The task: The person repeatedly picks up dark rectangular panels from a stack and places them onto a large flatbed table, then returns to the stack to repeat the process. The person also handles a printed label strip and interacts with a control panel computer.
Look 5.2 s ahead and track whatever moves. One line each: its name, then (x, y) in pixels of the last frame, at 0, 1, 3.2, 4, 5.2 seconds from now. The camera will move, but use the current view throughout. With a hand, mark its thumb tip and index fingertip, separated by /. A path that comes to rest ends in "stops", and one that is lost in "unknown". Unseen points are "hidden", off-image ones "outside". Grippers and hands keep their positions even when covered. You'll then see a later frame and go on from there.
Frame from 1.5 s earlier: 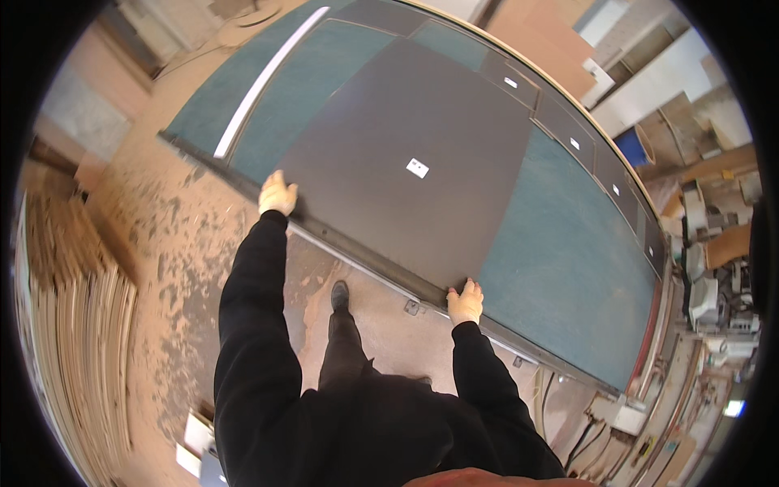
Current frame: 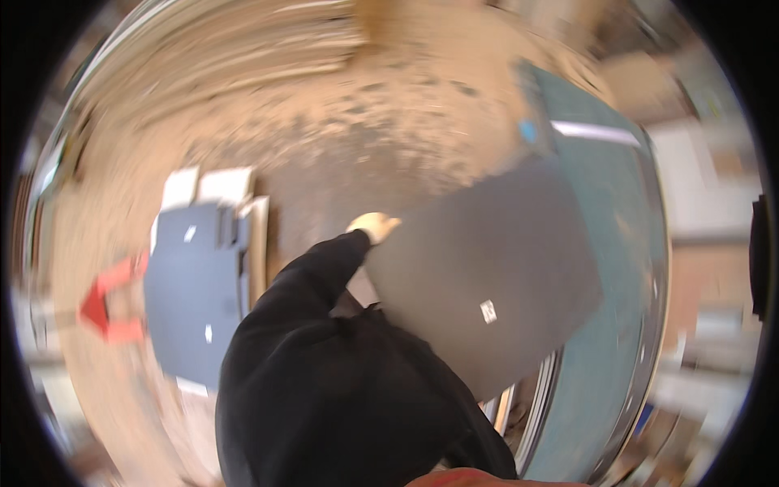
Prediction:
large dark panel: (481, 280) (183, 246) hidden hidden hidden
long dark labelled panel: (635, 358) (635, 358) (635, 358) (635, 358) (606, 383)
long dark labelled panel: (622, 413) (622, 413) (622, 413) (622, 413) (615, 428)
left hand: (397, 221)/(383, 226) (211, 344)/(226, 352) (438, 293)/(430, 291) (628, 339)/(630, 328) (602, 374)/(597, 370)
right hand: (482, 390)/(472, 395) (266, 169)/(279, 170) (479, 363)/(476, 358) (493, 442)/(483, 443) (601, 437)/(599, 433)

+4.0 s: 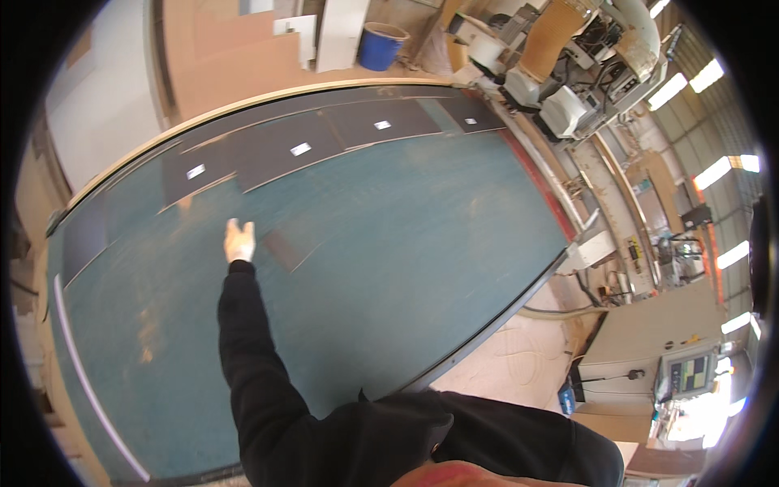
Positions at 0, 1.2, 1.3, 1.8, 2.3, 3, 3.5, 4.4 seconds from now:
long dark labelled panel: (290, 149) (332, 195) (328, 197) hidden hidden hidden hidden hidden
long dark labelled panel: (380, 122) (385, 131) (386, 130) (347, 184) (341, 184) (305, 205) (317, 198) (383, 200)
small dark labelled panel: (471, 116) (471, 116) (471, 116) (471, 116) (471, 116) (464, 112) (461, 108) (483, 236)
left hand: (247, 223)/(231, 220) (313, 249)/(309, 251) (312, 248)/(308, 251) (324, 238)/(326, 237) (320, 233)/(324, 234) (305, 244)/(299, 257) (314, 239)/(308, 246) (385, 244)/(375, 239)
right hand: (457, 404)/(460, 406) (401, 144)/(396, 147) (400, 142)/(397, 146) (396, 191)/(392, 195) (478, 236)/(479, 231) (467, 129)/(477, 133) (460, 128)/(462, 119) (508, 242)/(501, 246)

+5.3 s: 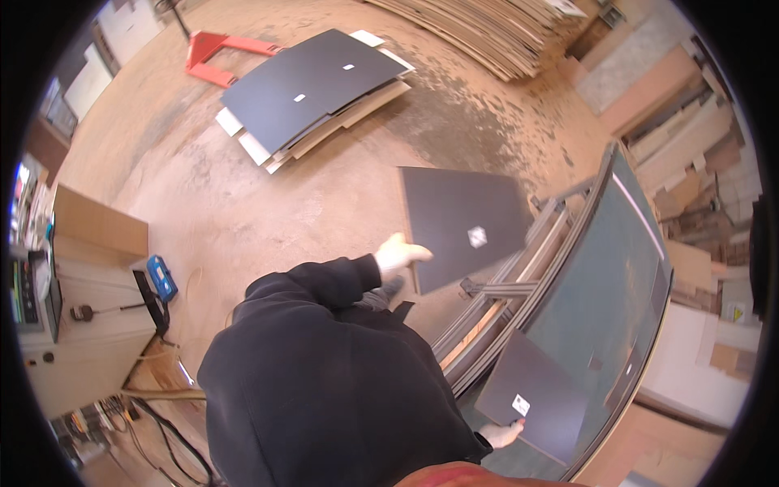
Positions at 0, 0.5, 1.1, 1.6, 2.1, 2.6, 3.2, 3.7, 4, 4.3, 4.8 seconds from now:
long dark labelled panel: hidden hidden hidden hidden hidden hidden hidden (315, 80) (329, 61) (338, 55) (336, 53)
long dark labelled panel: (465, 225) (206, 178) (205, 112) (195, 88) (213, 81) (297, 61) (338, 50) (342, 74) (376, 64) (381, 71) (366, 83)
small dark labelled panel: (536, 396) (411, 241) (310, 124) (257, 111) (252, 101) stops
left hand: (429, 252)/(430, 250) (212, 205)/(215, 206) (177, 139)/(180, 139) (163, 100)/(167, 105) (183, 99)/(184, 103) (250, 97)/(257, 105) (309, 77)/(314, 83) (322, 79)/(324, 81) (317, 63)/(317, 66) (319, 50)/(318, 53) (310, 79)/(302, 76)
right hand: (522, 420)/(520, 413) (429, 262)/(427, 264) (318, 138)/(320, 143) (255, 118)/(255, 121) (246, 102)/(236, 106) (316, 77)/(316, 84) (361, 78)/(362, 82) (374, 96)/(378, 102) (402, 85)/(406, 92) (400, 96)/(403, 104) (372, 109)/(370, 116)

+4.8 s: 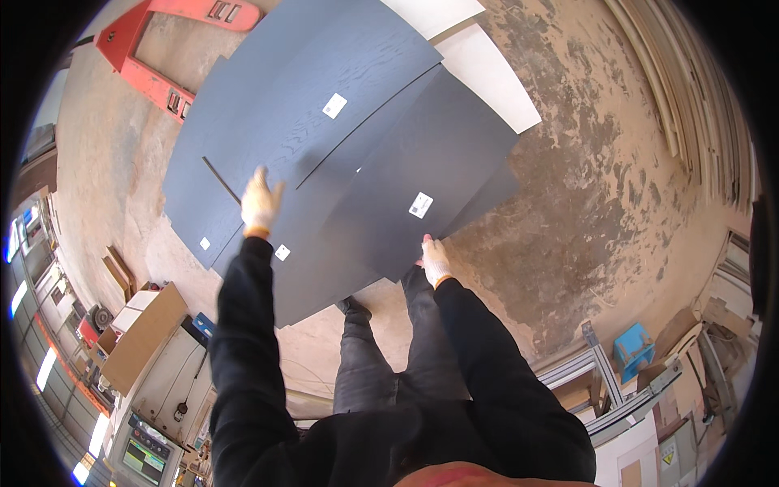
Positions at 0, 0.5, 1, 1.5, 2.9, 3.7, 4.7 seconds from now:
long dark labelled panel: (416, 183) (382, 179) stops
small dark labelled panel: hidden hidden hidden hidden (537, 476) (535, 471) outside
left hand: (281, 184)/(262, 169) (371, 280)/(362, 275) (383, 315)/(383, 308) (359, 357)/(358, 351) (557, 443)/(563, 442) (558, 448)/(564, 446) (531, 477)/(528, 475)
right hand: (424, 236)/(419, 244) (424, 204)/(421, 205) (456, 289)/(452, 288) (436, 395)/(436, 390) (500, 462)/(498, 464) (511, 464)/(509, 465) outside

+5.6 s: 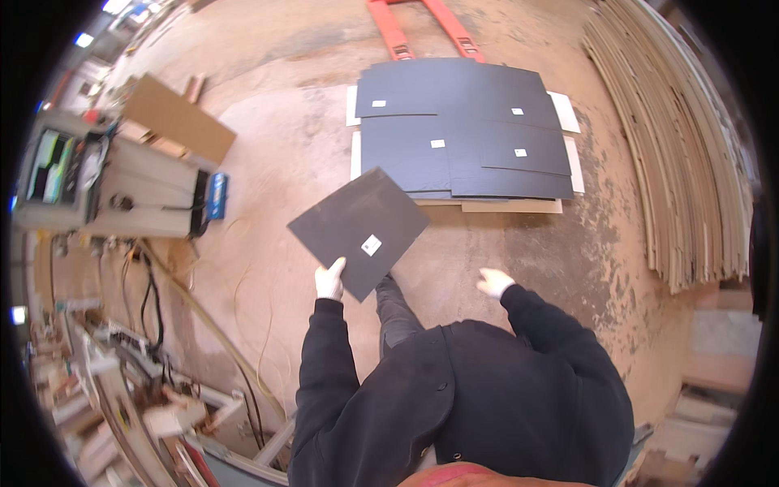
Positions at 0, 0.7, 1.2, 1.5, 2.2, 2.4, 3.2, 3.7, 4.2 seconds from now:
small dark labelled panel: (360, 231) (404, 160) stops
left hand: (342, 258)/(340, 252) (374, 165)/(371, 177) (343, 155)/(344, 164) (347, 118)/(339, 119) (368, 149)/(361, 164) (364, 138)/(367, 151) (505, 270)/(506, 265) (550, 356)/(550, 351) (542, 438)/(543, 431)
right hand: (478, 283)/(481, 274) (444, 410)/(446, 417) (429, 280)/(431, 285) (382, 267)/(388, 277) (294, 234)/(299, 236) (312, 262)/(315, 262) (437, 374)/(440, 371) outside outside

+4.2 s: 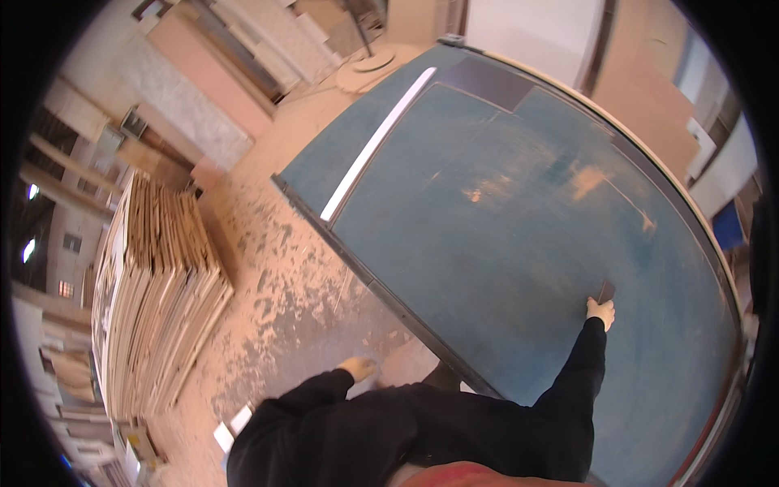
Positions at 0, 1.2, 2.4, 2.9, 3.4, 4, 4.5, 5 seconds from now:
small dark offcut: (605, 293) (163, 263) hidden hidden hidden hidden hidden hidden
long thin offcut strip: (377, 149) (372, 153) (372, 289) (368, 202) (164, 206) hidden hidden hidden
dark square offcut with long tail: (487, 82) (462, 72) (415, 151) (430, 180) (430, 180) (430, 180) (430, 180) (432, 190)
left hand: (374, 370)/(372, 363) (171, 261)/(174, 262) (360, 234)/(368, 243) (361, 191)/(379, 197) (196, 190)/(202, 192) (226, 224)/(230, 223) (366, 176)/(378, 172) (425, 164)/(428, 150)
right hand: (593, 300)/(607, 301) (359, 199)/(365, 195) (348, 433)/(355, 430) (416, 387)/(417, 384) (312, 198)/(311, 177) (376, 260)/(394, 252) (384, 248)/(399, 249) (375, 217)/(398, 229)

